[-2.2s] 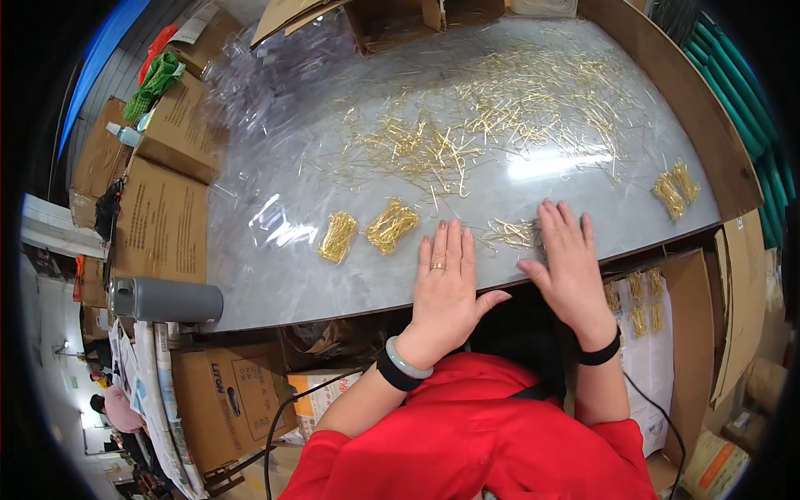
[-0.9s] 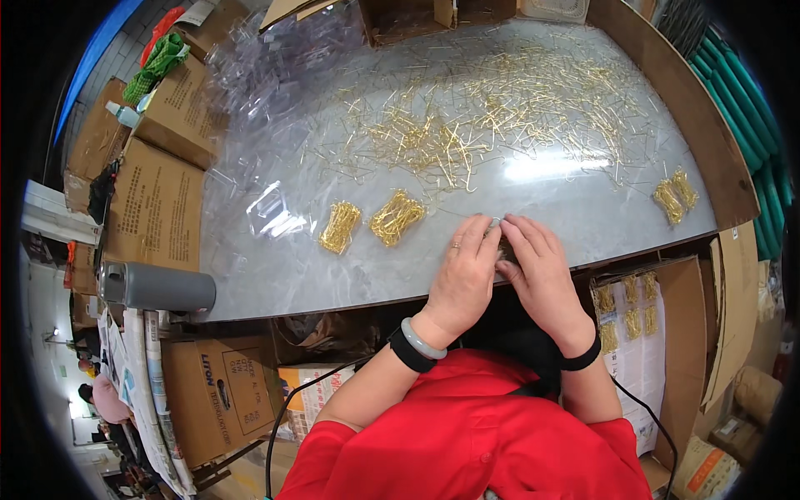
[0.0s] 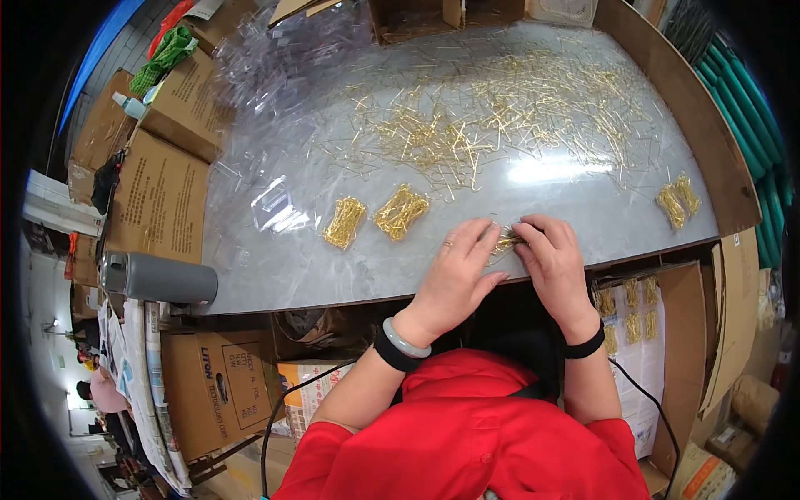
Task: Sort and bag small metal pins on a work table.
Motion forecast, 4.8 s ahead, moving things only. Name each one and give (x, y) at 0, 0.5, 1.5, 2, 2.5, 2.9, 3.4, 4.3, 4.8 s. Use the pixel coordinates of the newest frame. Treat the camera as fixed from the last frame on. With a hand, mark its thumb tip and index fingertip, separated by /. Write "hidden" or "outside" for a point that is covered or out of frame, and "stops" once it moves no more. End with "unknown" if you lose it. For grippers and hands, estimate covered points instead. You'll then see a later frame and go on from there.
small bunch of gold pins: (506, 241) (504, 248) (489, 241) (490, 239) (488, 240) (491, 239) (495, 240) (468, 249) (475, 250)
left hand: (501, 277)/(495, 226) (493, 264)/(497, 220) (475, 259)/(475, 221) (474, 259)/(469, 217) (476, 260)/(466, 230) (475, 256)/(468, 233) (477, 260)/(472, 237) (438, 260)/(430, 241) (391, 235)/(393, 241)
right hand: (524, 249)/(521, 226) (525, 265)/(533, 199) (512, 252)/(509, 220) (504, 260)/(511, 228) (510, 280)/(511, 268) (515, 277)/(515, 261) (487, 294)/(486, 270) (488, 259)/(478, 228) (492, 248)/(486, 220)

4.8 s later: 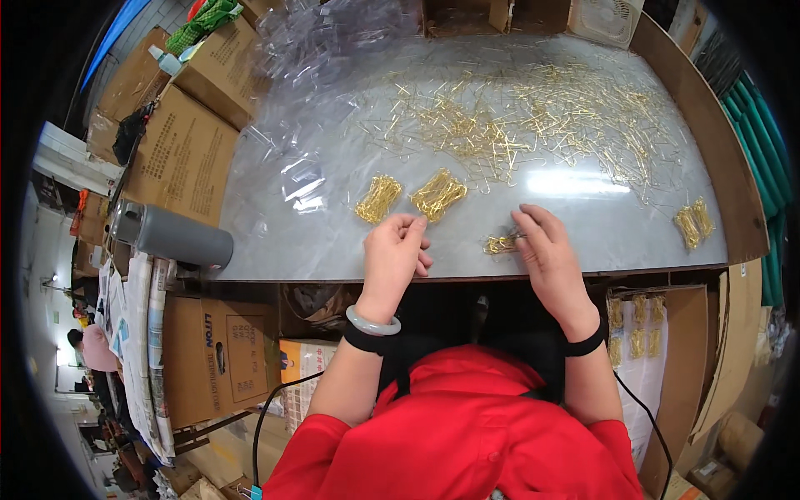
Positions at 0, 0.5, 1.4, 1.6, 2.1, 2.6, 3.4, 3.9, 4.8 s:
clear plastic tray of gold pins: (439, 195) (442, 297) (460, 322) (464, 295) (479, 242) (496, 237) stops
left hand: (423, 219)/(422, 226) (411, 315)/(418, 319) (446, 341)/(451, 341) (449, 308)/(452, 312) (471, 260)/(461, 220) (486, 259)/(487, 206) (486, 263)/(484, 225) stops
right hand: (520, 243)/(518, 216) (495, 284)/(514, 229) (462, 356)/(466, 306) (468, 326)/(476, 274) (484, 272)/(490, 226) (516, 266)/(532, 208) (519, 231)/(520, 222) (518, 227)/(519, 220) (515, 242)/(518, 220)

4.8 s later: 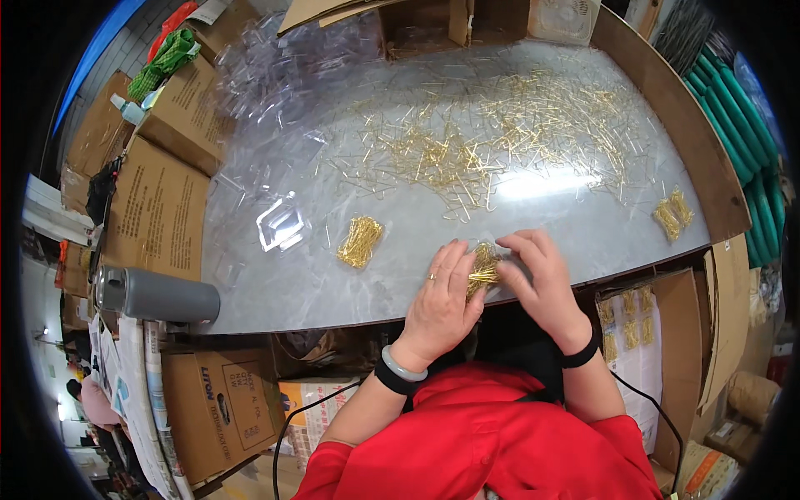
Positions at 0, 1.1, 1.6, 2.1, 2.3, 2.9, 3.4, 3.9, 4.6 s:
clear plastic tray of gold pins: (482, 269) (479, 275) (473, 278) (468, 281) (471, 282) (506, 251) (517, 252) (518, 251) (425, 277)
left hand: (479, 290)/(471, 251) (480, 296)/(462, 246) (476, 306)/(448, 239) (472, 325)/(439, 230) (471, 322)/(430, 227) (498, 274)/(488, 225) (503, 279)/(501, 239) (504, 279)/(499, 236) (421, 302)/(388, 261)
right hand: (500, 266)/(500, 244) (481, 275)/(487, 241) (459, 286)/(475, 244) (451, 309)/(463, 253) (463, 302)/(469, 253) (501, 277)/(512, 216) (544, 244)/(541, 213) (539, 232)/(536, 215) (447, 251)/(451, 253)

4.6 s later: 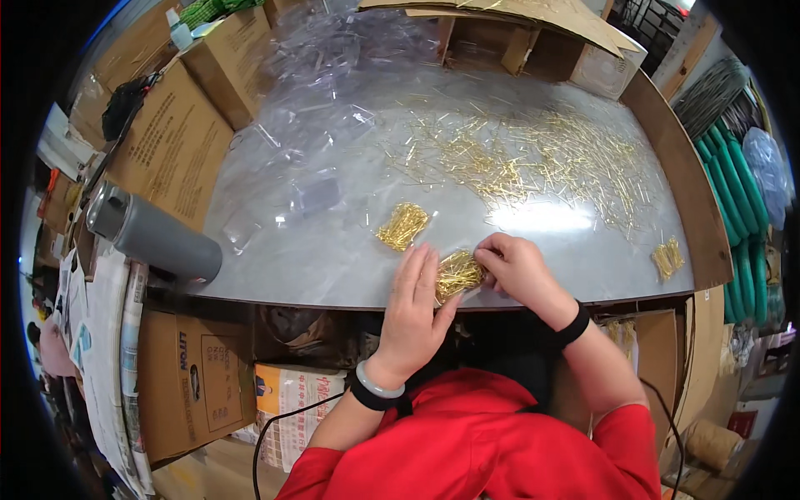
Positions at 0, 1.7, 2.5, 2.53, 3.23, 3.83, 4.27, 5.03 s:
clear plastic tray of gold pins: (458, 274) (509, 294) (612, 411) (603, 413) (569, 409) stops
clear plastic tray of gold pins: (402, 226) (501, 242) (625, 401) (618, 403) (589, 404) stops
left hand: (453, 297)/(435, 249) (484, 328)/(472, 257) (462, 274)/(451, 221) (461, 273)/(452, 221) (454, 265)/(450, 220) (452, 272)/(444, 228) (472, 282)/(456, 234) (470, 281)/(458, 241)
right hand: (479, 253)/(479, 257) (531, 254)/(529, 267) (614, 417)/(608, 421) (604, 420)/(598, 424) (571, 419)/(564, 422) (583, 420)/(575, 426) (671, 294)/(664, 295) (659, 261)/(654, 264)

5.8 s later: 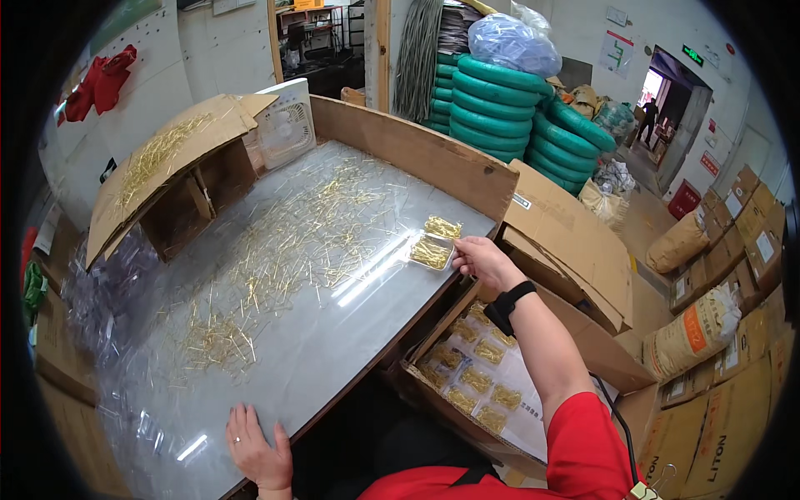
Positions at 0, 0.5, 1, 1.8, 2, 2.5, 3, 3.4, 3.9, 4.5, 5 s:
clear plastic tray of gold pins: (430, 254) (525, 317) (525, 367) stops
clear plastic tray of gold pins: (442, 227) (535, 291) (537, 348) (529, 347) (527, 347) (528, 345) (524, 344) (531, 342) (531, 346) (530, 346) (527, 352)
left hand: (275, 427)/(247, 410) (266, 424)/(243, 407) (258, 423)/(237, 406) (259, 414)/(238, 399) (258, 415)/(238, 398) (257, 411)/(237, 395) (253, 419)/(233, 401) stops
right hand: (455, 239)/(451, 249) (550, 310)/(546, 318) (544, 361)/(541, 369) (548, 353)/(544, 345) (547, 349)/(542, 336) (545, 349)/(546, 332) (538, 350)/(541, 340) (544, 347)/(547, 341) (546, 349)/(550, 342) (544, 352)/(547, 343) (540, 360)/(543, 351)

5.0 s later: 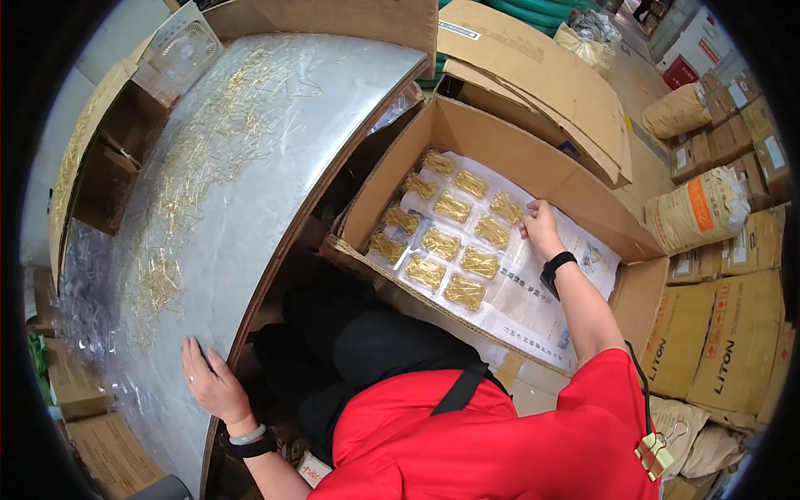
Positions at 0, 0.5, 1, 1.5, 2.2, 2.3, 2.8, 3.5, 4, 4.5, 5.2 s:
clear plastic tray of gold pins: (479, 261) (479, 261) (479, 261) (479, 261) (479, 261) (479, 261) (479, 261) (477, 263) (488, 258) (492, 256) (491, 250)
right hand: (524, 216)/(526, 206) (521, 215)/(524, 205) (523, 216)/(527, 206) (529, 213)/(532, 204) (511, 228)/(511, 240) (508, 229)/(508, 242) (520, 225)/(519, 233) (498, 255)/(501, 268) (508, 252)/(509, 262) (514, 252)/(512, 262) (512, 246)/(512, 255)

